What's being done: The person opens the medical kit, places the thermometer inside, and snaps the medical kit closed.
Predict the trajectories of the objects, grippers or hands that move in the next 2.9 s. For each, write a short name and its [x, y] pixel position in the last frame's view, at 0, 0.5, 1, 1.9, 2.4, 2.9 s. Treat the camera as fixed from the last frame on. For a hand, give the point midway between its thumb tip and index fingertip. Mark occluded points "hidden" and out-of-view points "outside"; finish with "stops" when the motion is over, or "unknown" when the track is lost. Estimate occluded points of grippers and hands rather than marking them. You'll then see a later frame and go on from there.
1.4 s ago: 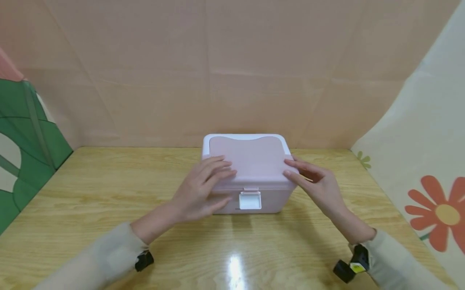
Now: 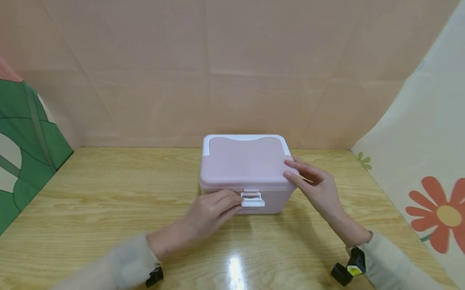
left hand: [251, 206] [253, 199] [253, 196] stops

